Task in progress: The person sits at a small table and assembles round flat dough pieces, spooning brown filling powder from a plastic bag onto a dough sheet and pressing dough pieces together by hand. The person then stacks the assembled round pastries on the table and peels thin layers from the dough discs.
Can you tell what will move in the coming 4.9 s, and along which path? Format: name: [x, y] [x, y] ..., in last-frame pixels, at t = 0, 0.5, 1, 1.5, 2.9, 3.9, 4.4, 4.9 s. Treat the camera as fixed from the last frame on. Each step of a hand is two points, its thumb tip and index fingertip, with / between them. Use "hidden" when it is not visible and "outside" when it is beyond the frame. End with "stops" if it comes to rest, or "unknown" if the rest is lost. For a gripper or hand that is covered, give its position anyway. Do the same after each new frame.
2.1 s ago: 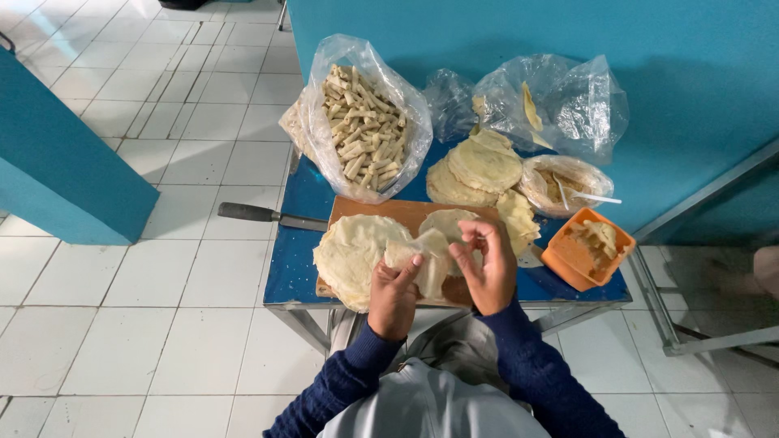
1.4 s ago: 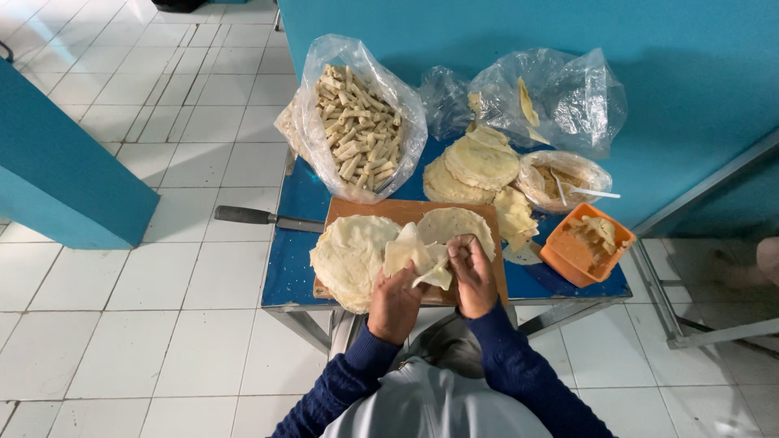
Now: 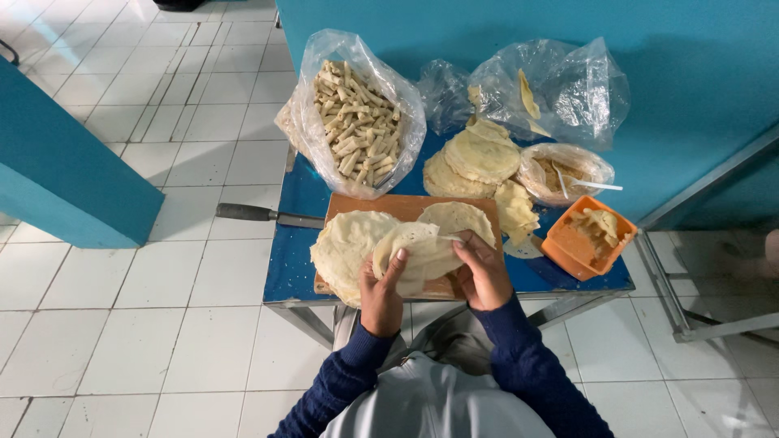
thin round dough sheet: [416, 253] [409, 245] [402, 242] [414, 247] [366, 249] hidden hidden hidden
stack of round dough sheets: [349, 252] [349, 252] [349, 252] [349, 252] [349, 252] [356, 246] [348, 240] [360, 214]
left hand: [402, 256]/[406, 248] [401, 280]/[394, 232] [384, 269]/[375, 227] [387, 233]/[409, 226] [325, 264]/[323, 244] [353, 281]/[341, 266] [376, 293]/[378, 263] [372, 301]/[379, 273]
right hand: [460, 244]/[448, 238] [454, 249]/[441, 232] [434, 273]/[443, 231] [473, 256]/[438, 245] [408, 275]/[397, 248] [378, 224]/[390, 238] [373, 240]/[368, 239] [386, 200]/[379, 203]

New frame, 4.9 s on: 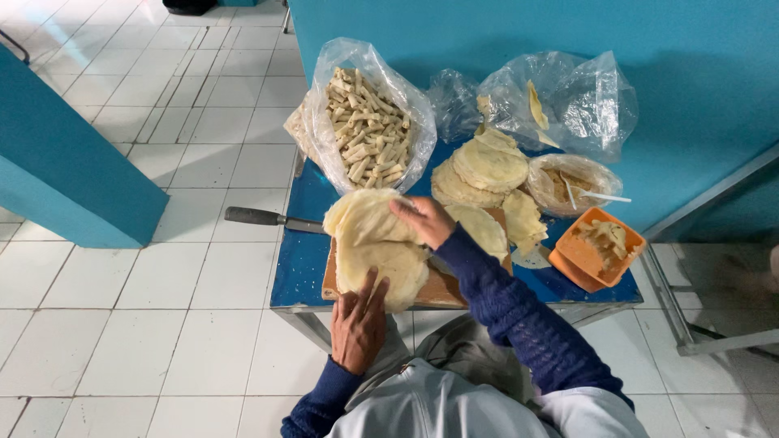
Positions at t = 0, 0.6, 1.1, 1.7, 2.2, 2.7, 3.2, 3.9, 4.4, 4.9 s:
stack of round dough sheets: [371, 221] [454, 188] [453, 254] [446, 226] [449, 235] [447, 238] [440, 247] [405, 244] [382, 249] [389, 243]
thin round dough sheet: hidden hidden hidden hidden hidden hidden [463, 236] [483, 245] [464, 233] [466, 230]
left hand: [377, 307]/[385, 279] [387, 269]/[376, 237] [424, 245]/[442, 235] [426, 240]/[434, 227] [435, 255]/[438, 236] [436, 252]/[431, 223] [402, 250]/[404, 230] [365, 243]/[382, 225] [340, 259]/[356, 238] [366, 268]/[372, 239]
right hand: [393, 207]/[385, 210] [480, 160]/[462, 158] [435, 220]/[445, 207] [442, 258]/[451, 239] [456, 241]/[459, 240] [453, 238]/[457, 222] [480, 223]/[467, 215] [522, 239]/[506, 230] [470, 248]/[458, 232] [447, 274]/[444, 243]

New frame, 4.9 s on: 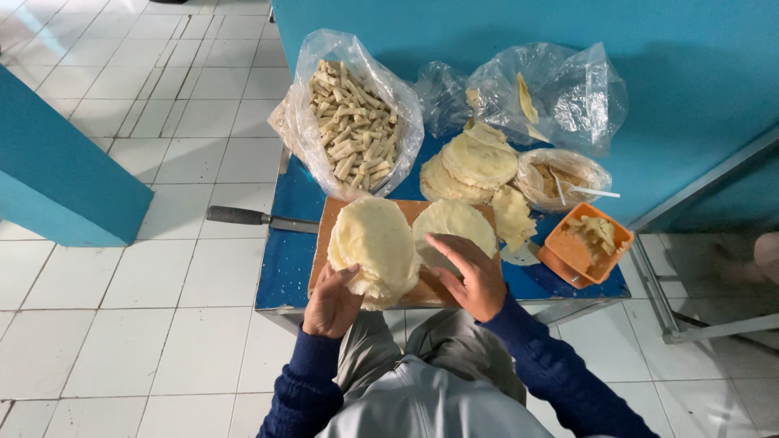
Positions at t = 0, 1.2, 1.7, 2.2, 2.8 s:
stack of round dough sheets: [372, 249] [400, 249] [397, 268] [385, 262] [350, 245]
thin round dough sheet: hidden [428, 235] [459, 246] [493, 229] [454, 232]
left hand: [354, 268]/[360, 237] [395, 268]/[401, 232] [374, 280]/[387, 246] [339, 278]/[360, 247] [322, 268]/[331, 235]
right hand: [437, 272]/[433, 241] [413, 247]/[422, 219] [470, 235]/[455, 226] [535, 220]/[517, 211] [456, 265]/[439, 245]

